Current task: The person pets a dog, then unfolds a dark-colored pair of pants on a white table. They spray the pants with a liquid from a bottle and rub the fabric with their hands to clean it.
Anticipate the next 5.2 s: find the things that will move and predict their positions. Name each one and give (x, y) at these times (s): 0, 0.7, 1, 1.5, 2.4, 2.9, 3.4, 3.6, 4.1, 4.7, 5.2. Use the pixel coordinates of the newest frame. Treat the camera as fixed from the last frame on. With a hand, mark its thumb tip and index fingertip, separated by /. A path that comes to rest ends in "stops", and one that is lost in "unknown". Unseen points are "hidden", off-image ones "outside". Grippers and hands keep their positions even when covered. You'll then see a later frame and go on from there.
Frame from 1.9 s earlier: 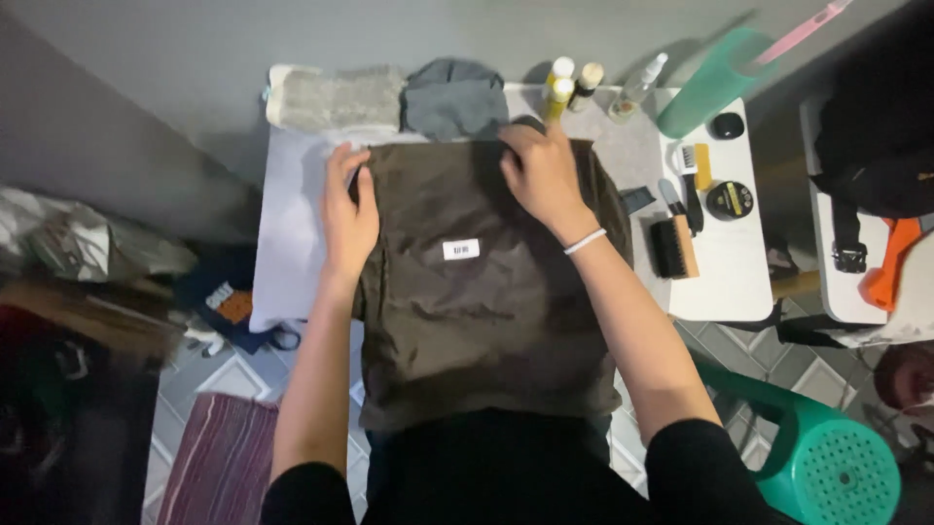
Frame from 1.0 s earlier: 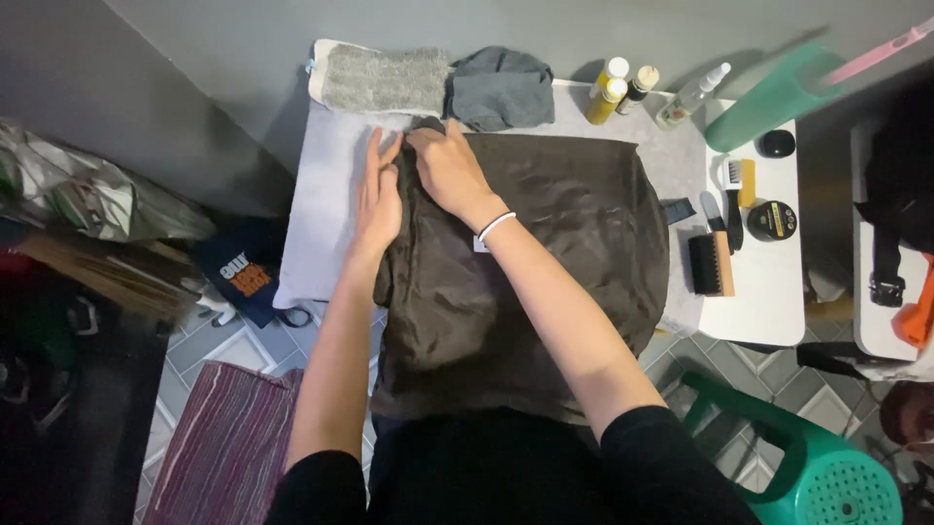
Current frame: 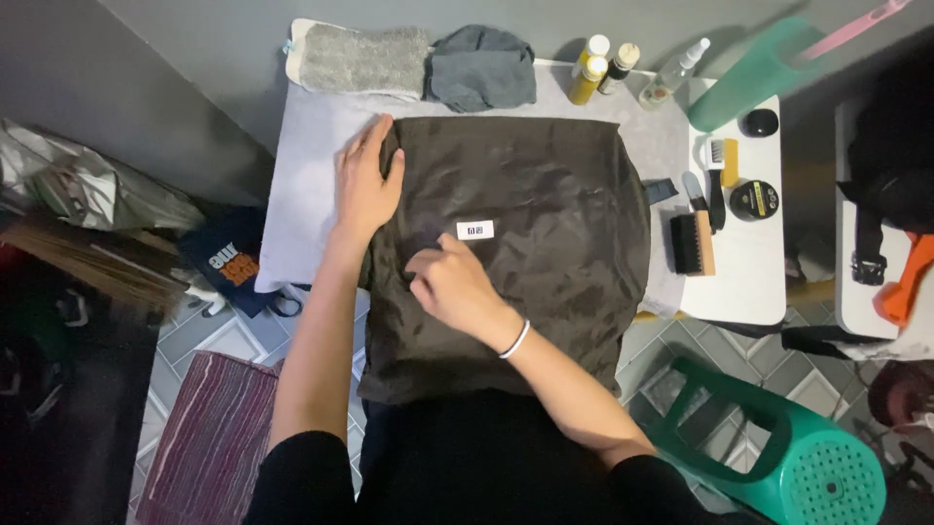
round black sponge pad: (425, 260) (505, 257) (595, 252) (499, 198) (462, 131) (602, 130) (465, 130) (479, 130) (564, 118) (443, 122) (579, 123)
left hand: (397, 148)/(386, 114) (464, 220)/(441, 174) (464, 221)/(435, 171) (476, 196)/(464, 164) (440, 160)/(417, 126) (443, 160)/(416, 120) (434, 143)/(426, 109) (445, 150)/(429, 117) (402, 141)/(400, 108) stops
right hand: (416, 275)/(409, 269) (502, 265)/(493, 256) (587, 257)/(577, 250) (490, 225)/(480, 210) (458, 151)/(447, 141) (585, 146)/(579, 134) (461, 155)/(449, 142) (470, 149)/(462, 141) (542, 143)/(537, 131) (435, 140)/(427, 132) (566, 140)/(559, 130)

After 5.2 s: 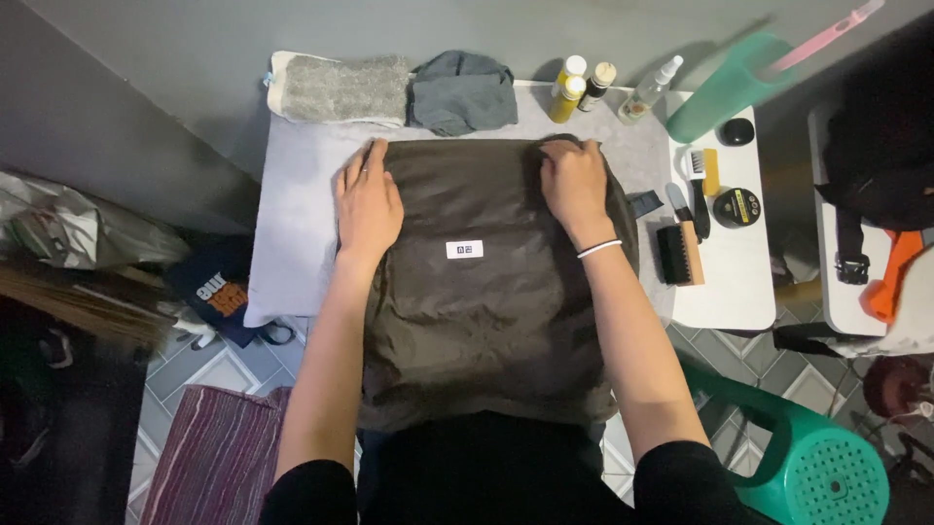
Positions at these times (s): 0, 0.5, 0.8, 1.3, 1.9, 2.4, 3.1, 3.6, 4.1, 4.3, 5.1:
round black sponge pad: (560, 144) (419, 171) (475, 172) (524, 178) (470, 188) (562, 177) (457, 184) (564, 180) (445, 201) (462, 200) (480, 200)
left hand: (384, 176)/(381, 140) (399, 174)/(402, 146) (414, 185)/(414, 158) (412, 188)/(413, 165) (436, 206)/(418, 172) (438, 206)/(420, 170) (448, 213)/(425, 177) (447, 214)/(422, 174) (438, 201)/(421, 176) (457, 220)/(428, 183) (432, 223)/(412, 189)
right hand: (548, 161)/(541, 152) (423, 206)/(412, 195) (471, 194)/(458, 185) (510, 196)/(505, 185) (467, 209)/(456, 202) (551, 194)/(547, 183) (457, 205)/(446, 196) (552, 193)/(549, 184) (429, 236)/(431, 236) (457, 225)/(453, 223) (493, 216)/(482, 203)

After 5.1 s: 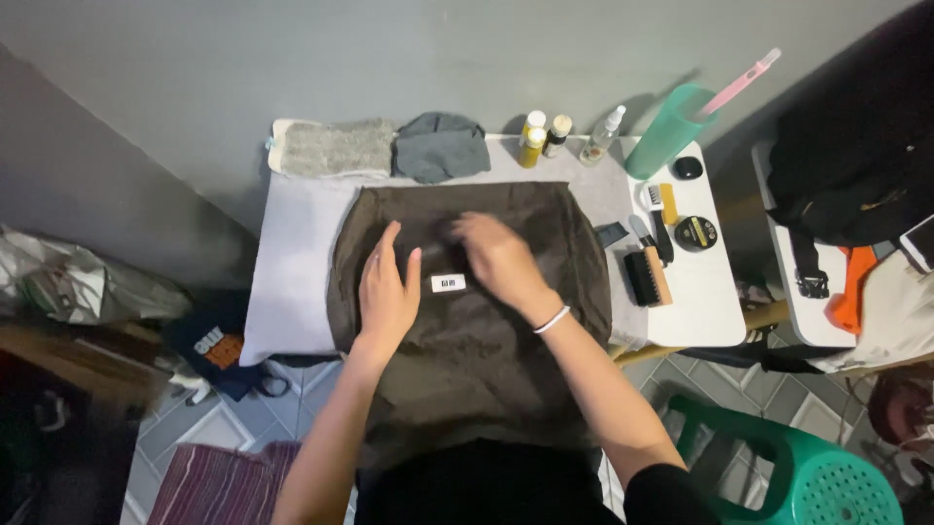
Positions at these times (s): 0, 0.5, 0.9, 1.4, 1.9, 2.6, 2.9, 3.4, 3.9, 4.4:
round black sponge pad: (458, 230) (453, 274) (550, 266) (452, 265) (514, 266) (439, 233) (464, 234) (516, 204) (431, 212) (537, 192)
left hand: (416, 253)/(397, 223) (453, 293)/(425, 244) (449, 289)/(419, 241) (444, 258)/(433, 231) (462, 278)/(439, 234) (431, 237)/(412, 205) (455, 260)/(427, 219) (440, 241)/(407, 208) (448, 235)/(416, 195) (450, 231)/(417, 198)
right hand: (471, 244)/(460, 233) (472, 294)/(463, 303) (555, 277)/(549, 283) (453, 290)/(449, 291) (523, 282)/(516, 283) (441, 256)/(432, 247) (476, 247)/(463, 247) (518, 218)/(508, 208) (451, 230)/(425, 219) (543, 206)/(526, 195)

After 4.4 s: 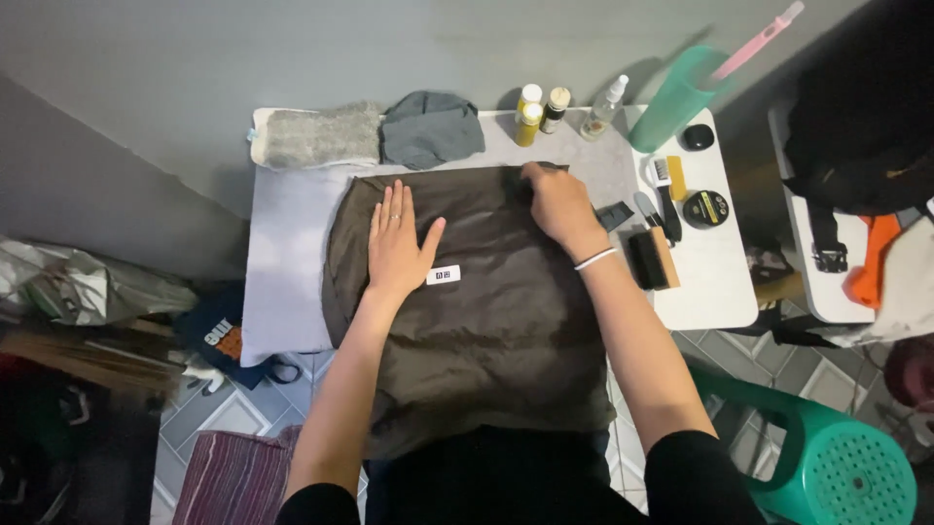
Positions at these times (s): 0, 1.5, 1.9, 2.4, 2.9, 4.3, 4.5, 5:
round black sponge pad: (534, 174) (442, 178) (434, 200) (444, 203) (430, 207) (498, 187) (537, 178) (375, 202)
left hand: (442, 221)/(407, 188) (402, 203)/(378, 176) (429, 215)/(401, 188) (393, 200)/(391, 185) (415, 212)/(395, 195) (421, 219)/(395, 188) (418, 219)/(392, 187) (354, 202)/(355, 178)
right hand: (541, 188)/(522, 176) (458, 197)/(437, 182) (459, 209)/(430, 204) (468, 215)/(439, 202) (453, 218)/(424, 208) (514, 196)/(487, 184) (542, 193)/(527, 175) (388, 232)/(374, 224)

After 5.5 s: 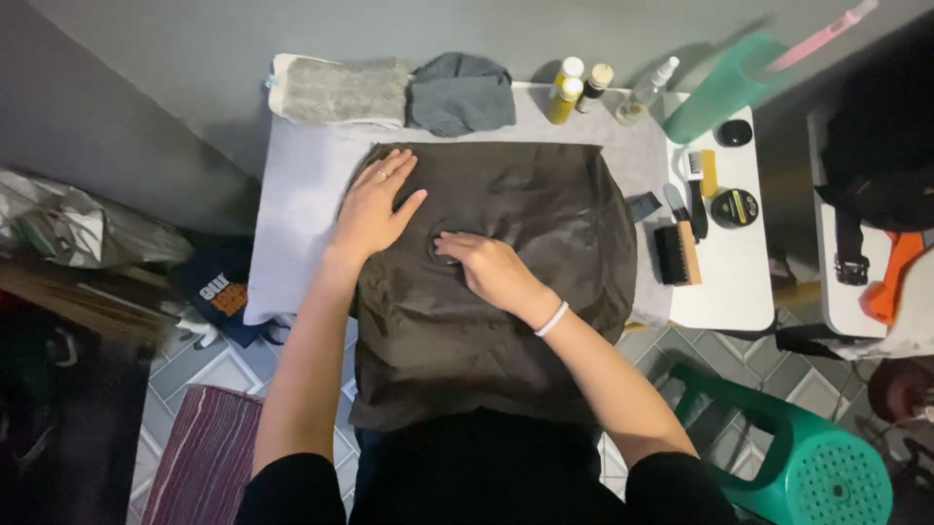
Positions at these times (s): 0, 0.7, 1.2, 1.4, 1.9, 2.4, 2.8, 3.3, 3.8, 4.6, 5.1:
round black sponge pad: (444, 248) (506, 257) (564, 262) (566, 250) (481, 224) (588, 187) (472, 165) (559, 153) (426, 146) (381, 270) (440, 176)
left hand: (425, 195)/(415, 163) (458, 209)/(451, 180) (483, 263)/(459, 213) (475, 257)/(443, 210) (445, 232)/(426, 195) (450, 234)/(426, 193) (453, 197)/(432, 160) (454, 202)/(422, 158) (362, 172)/(347, 149) (386, 164)/(401, 157) (412, 158)/(432, 144)
right hand: (471, 259)/(444, 259) (523, 274)/(496, 260) (577, 281)/(553, 266) (572, 266)/(553, 248) (502, 231)/(474, 234) (589, 197)/(579, 195) (485, 186)/(468, 174) (562, 165)/(547, 160) (447, 171)/(427, 144) (401, 277)/(376, 281) (456, 196)/(430, 181)

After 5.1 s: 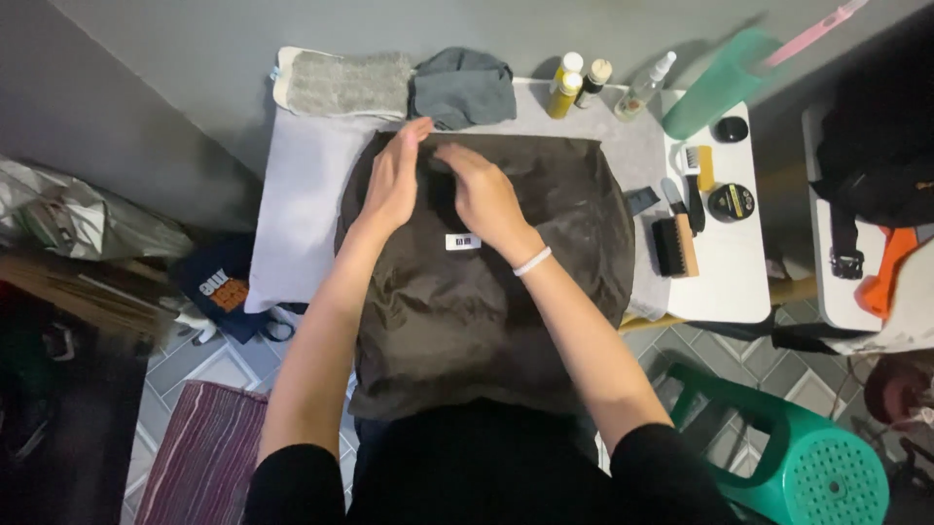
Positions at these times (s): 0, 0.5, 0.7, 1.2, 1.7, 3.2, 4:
round black sponge pad: (439, 156) (441, 212) (443, 231) (494, 211) hidden (563, 195) (604, 257)
left hand: (411, 134)/(431, 123) (488, 138)/(457, 155) (483, 141)/(458, 150) (475, 137)/(466, 143) (554, 151)/(530, 156) (635, 141)/(577, 158) (542, 188)/(536, 137)
right hand: (455, 176)/(429, 160) (453, 228)/(437, 220) (457, 246)/(441, 249) (507, 218)/(484, 206) (524, 206)/(508, 192) (568, 217)/(551, 195) (627, 260)/(627, 239)

